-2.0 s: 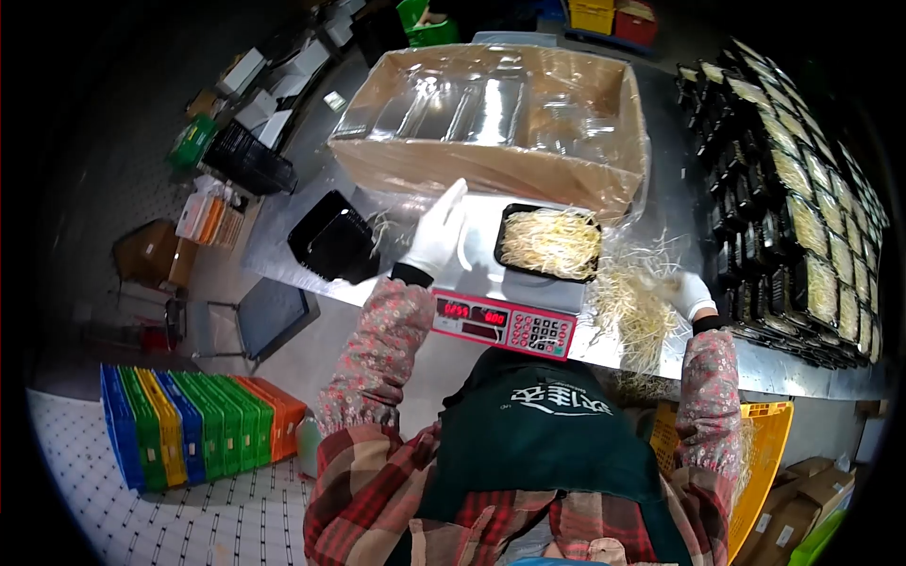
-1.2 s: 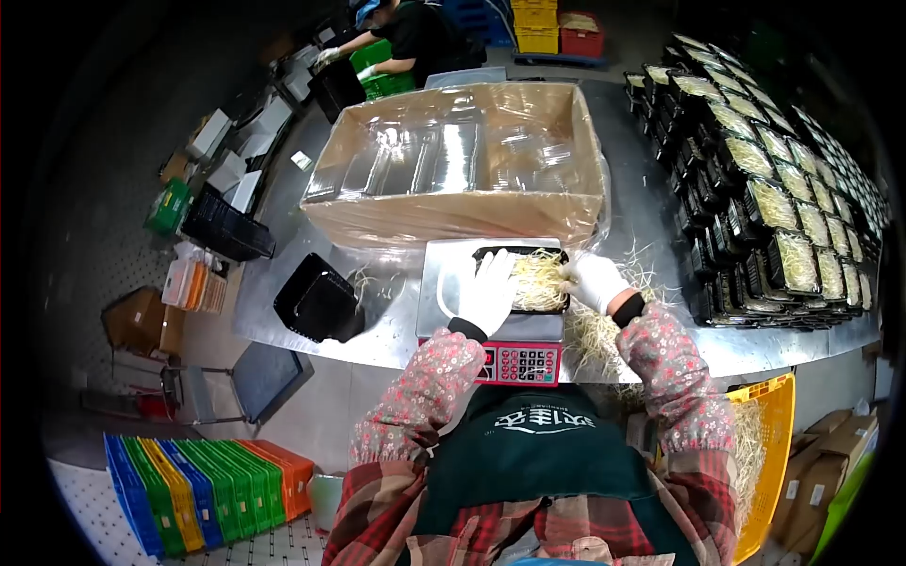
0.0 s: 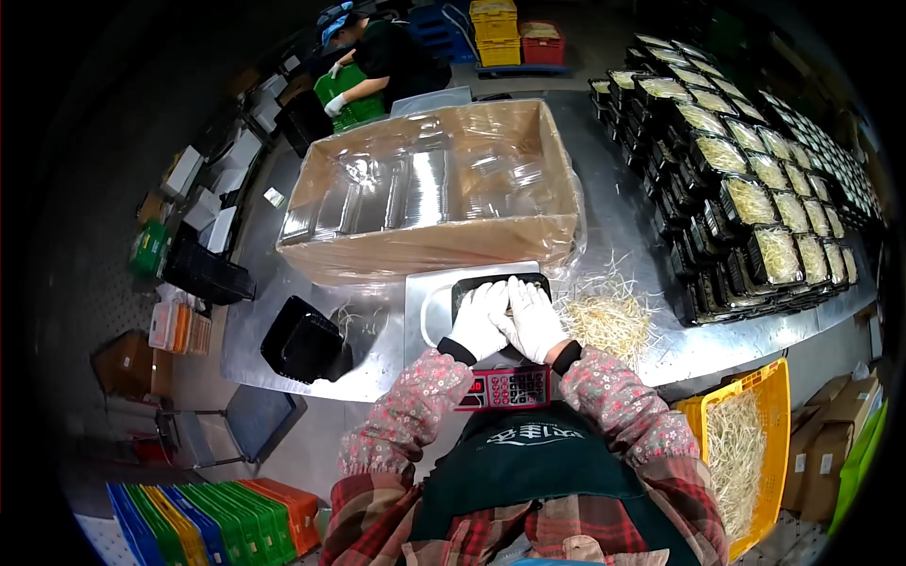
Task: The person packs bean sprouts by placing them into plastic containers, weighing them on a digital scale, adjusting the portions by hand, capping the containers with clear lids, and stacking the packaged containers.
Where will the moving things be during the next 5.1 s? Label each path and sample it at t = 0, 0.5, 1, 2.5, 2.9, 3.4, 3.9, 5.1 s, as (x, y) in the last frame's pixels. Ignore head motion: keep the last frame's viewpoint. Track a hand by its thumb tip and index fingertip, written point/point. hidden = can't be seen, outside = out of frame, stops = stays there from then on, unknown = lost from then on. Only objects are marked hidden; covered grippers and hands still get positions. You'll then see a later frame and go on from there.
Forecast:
black plastic tray of bean sprouts: (501, 301) (501, 301) (501, 301) (502, 309) (503, 311) (521, 304) (625, 206) (617, 185)
clear plastic lid: hidden (501, 180) (515, 188) (500, 304) (503, 308) (525, 302) (627, 202) (619, 181)
left hand: (510, 323)/(510, 287) (509, 325)/(495, 278) (396, 286)/(425, 262) (453, 287)/(447, 279) (456, 299)/(451, 287) (481, 335)/(470, 331) (574, 294)/(571, 266) (357, 347)/(340, 347)
right hand: (493, 318)/(515, 278) (520, 187)/(519, 177) (524, 175)/(522, 170) (531, 271)/(531, 261) (533, 275)/(534, 277) (564, 335)/(576, 331) (647, 215)/(647, 215) (637, 322)/(639, 316)

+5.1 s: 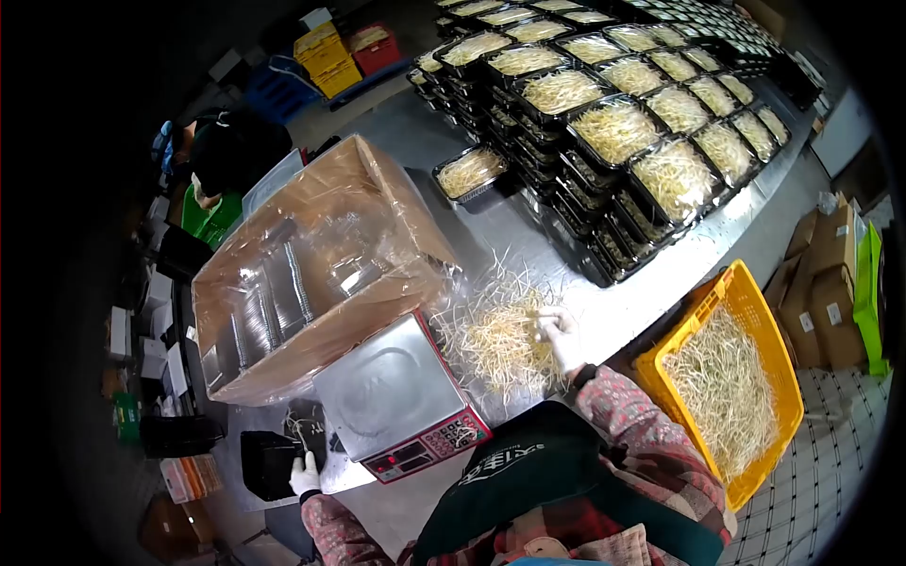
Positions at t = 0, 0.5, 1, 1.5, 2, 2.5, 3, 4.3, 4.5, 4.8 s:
empty black plastic tray: (275, 464) (274, 463) (271, 458) (388, 323) (529, 302) (535, 298) stops
large bunch of bean sprouts: hidden hidden hidden hidden (715, 386) (715, 386) (718, 384) (712, 380) (710, 378) (701, 373)
left hand: (310, 452)/(300, 456) (322, 450)/(322, 453) (271, 456)/(268, 455) (412, 384)/(409, 370) (615, 358)/(623, 331) (717, 390)/(718, 380) (729, 366)/(728, 363) (724, 369)/(722, 358) (711, 353)/(706, 342) (696, 336)/(693, 333)
right hand: (543, 320)/(542, 311) (552, 381)/(551, 376) (551, 386)/(550, 379) (547, 406)/(547, 402) (740, 465)/(749, 461) (741, 407)/(762, 401) (748, 418)/(767, 410) (739, 402)/(744, 395) (742, 413)/(749, 402) (737, 414)/(749, 412)

